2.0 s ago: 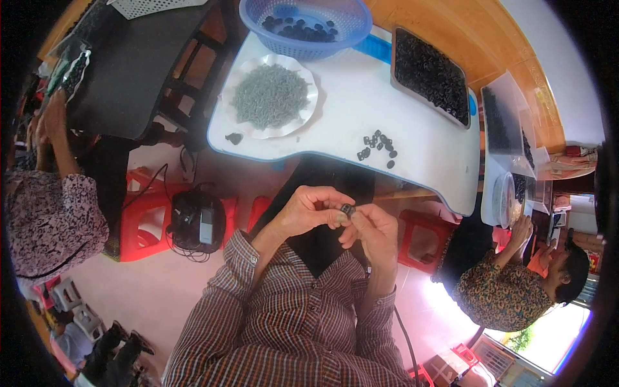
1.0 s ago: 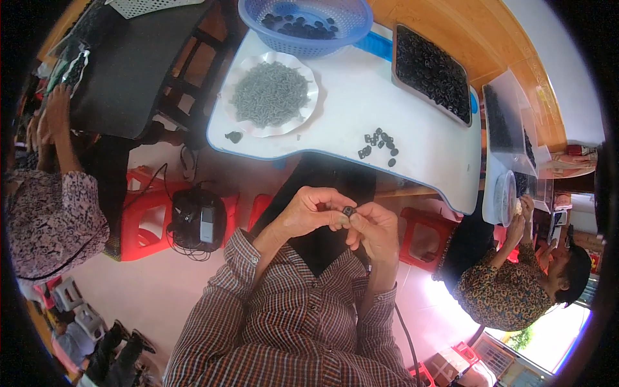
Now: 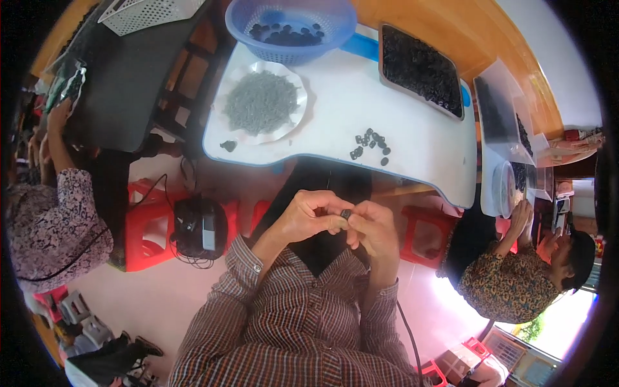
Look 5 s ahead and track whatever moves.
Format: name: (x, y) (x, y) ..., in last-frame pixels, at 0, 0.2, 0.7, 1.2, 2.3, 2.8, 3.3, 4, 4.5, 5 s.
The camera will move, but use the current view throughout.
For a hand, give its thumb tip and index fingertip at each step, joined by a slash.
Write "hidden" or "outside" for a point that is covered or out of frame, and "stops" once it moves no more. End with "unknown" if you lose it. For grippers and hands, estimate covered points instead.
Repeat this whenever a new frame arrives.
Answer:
black plastic clip assembly: (346, 214) (343, 208) (341, 206) (342, 184) hidden hidden hidden hidden hidden hidden
black oval plastic cap: (384, 162) (384, 162) (384, 162) (384, 162) (384, 162) (380, 158) (359, 163) (330, 174) (334, 173) (332, 165)
left hand: (344, 224)/(350, 210) (342, 219)/(348, 200) (342, 214)/(348, 201) (343, 190)/(345, 177) (344, 175)/(340, 165) (343, 187)/(340, 177) (338, 180)/(340, 174) (322, 170)/(332, 167) (331, 179)/(337, 165) (333, 172)/(335, 158)
right hand: (351, 219)/(350, 219) (355, 209)/(348, 210) (349, 206)/(348, 212) (354, 198)/(351, 206) (385, 169)/(391, 165) (377, 163)/(385, 158) (366, 169)/(365, 164) (338, 177)/(333, 177) (341, 176)/(339, 176) (357, 172)/(359, 169)

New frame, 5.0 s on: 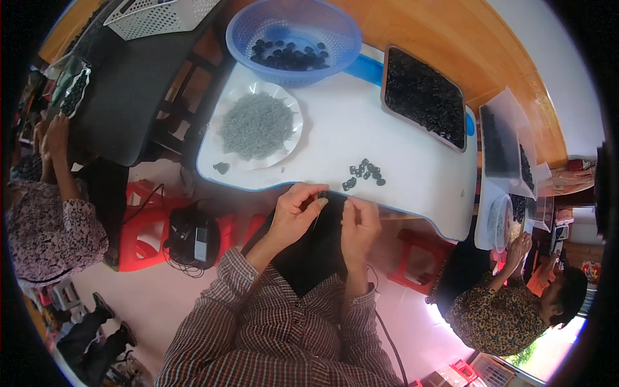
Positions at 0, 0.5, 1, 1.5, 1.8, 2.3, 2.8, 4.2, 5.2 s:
black oval plastic cap: (322, 195) (320, 190) (318, 184) (316, 178) stops
small black plastic clip frame: (367, 175) (367, 175) (364, 185) (333, 199) (320, 200) (314, 204) (310, 204) (321, 215) (321, 219)
left hand: (323, 202)/(327, 188) (322, 183)/(324, 170) (321, 186)/(321, 174) (327, 202)/(330, 198) (314, 196)/(318, 196) (287, 179)/(284, 169) (283, 166)/(281, 153) (305, 209)/(311, 204) (310, 217)/(315, 209)
right hand: (348, 204)/(350, 200) (367, 182)/(372, 176) (370, 184)/(370, 186) (338, 200)/(333, 207) (323, 202)/(321, 203) (316, 204)/(315, 206) (313, 208)/(312, 209) (326, 217)/(323, 218) (326, 223)/(323, 224)

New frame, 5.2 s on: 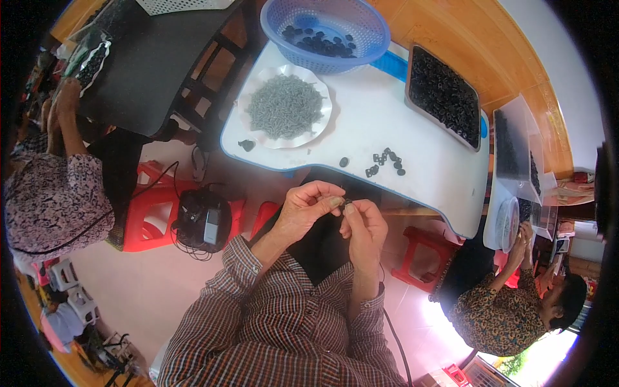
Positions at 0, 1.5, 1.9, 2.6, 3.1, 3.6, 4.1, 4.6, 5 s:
left hand: (335, 200)/(340, 192) (336, 205)/(340, 194) (337, 203)/(341, 197) (337, 201)/(337, 204) (337, 198)/(342, 198) (335, 198)/(338, 200) (339, 201)/(339, 203) (330, 176)/(330, 173) (345, 167)/(342, 158)
right hand: (351, 206)/(348, 208) (350, 210)/(351, 204) (349, 210)/(347, 204) (344, 212)/(344, 209) (352, 210)/(351, 202) (351, 212)/(347, 204) (350, 210)/(345, 210) (362, 204)/(355, 207) (364, 205)/(358, 207)

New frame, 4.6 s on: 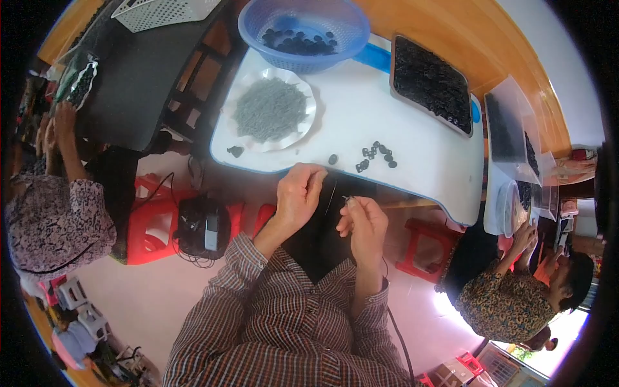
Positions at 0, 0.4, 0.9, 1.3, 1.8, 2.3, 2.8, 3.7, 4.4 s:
black oval plastic cap: (333, 159) (339, 167) (346, 177) (351, 192) (344, 197) stops
small black plastic clip frame: (346, 198) (349, 199) (356, 200) (363, 200) (356, 205) (361, 203) (366, 203) (358, 203) (351, 206)
left hand: (321, 175)/(321, 171) (336, 164)/(332, 155) (342, 181)/(343, 171) (348, 201)/(352, 184) (337, 201)/(346, 185) (341, 199)/(346, 187) (346, 204)/(348, 197) (342, 208)/(348, 190) (338, 209)/(346, 190)
right hand: (354, 200)/(348, 203) (356, 201)/(351, 203) (364, 202)/(357, 204) (372, 203)/(366, 203) (364, 209)/(360, 208) (368, 209)/(363, 206) (371, 207)/(367, 204) (368, 208)/(364, 204) (358, 210)/(357, 207)

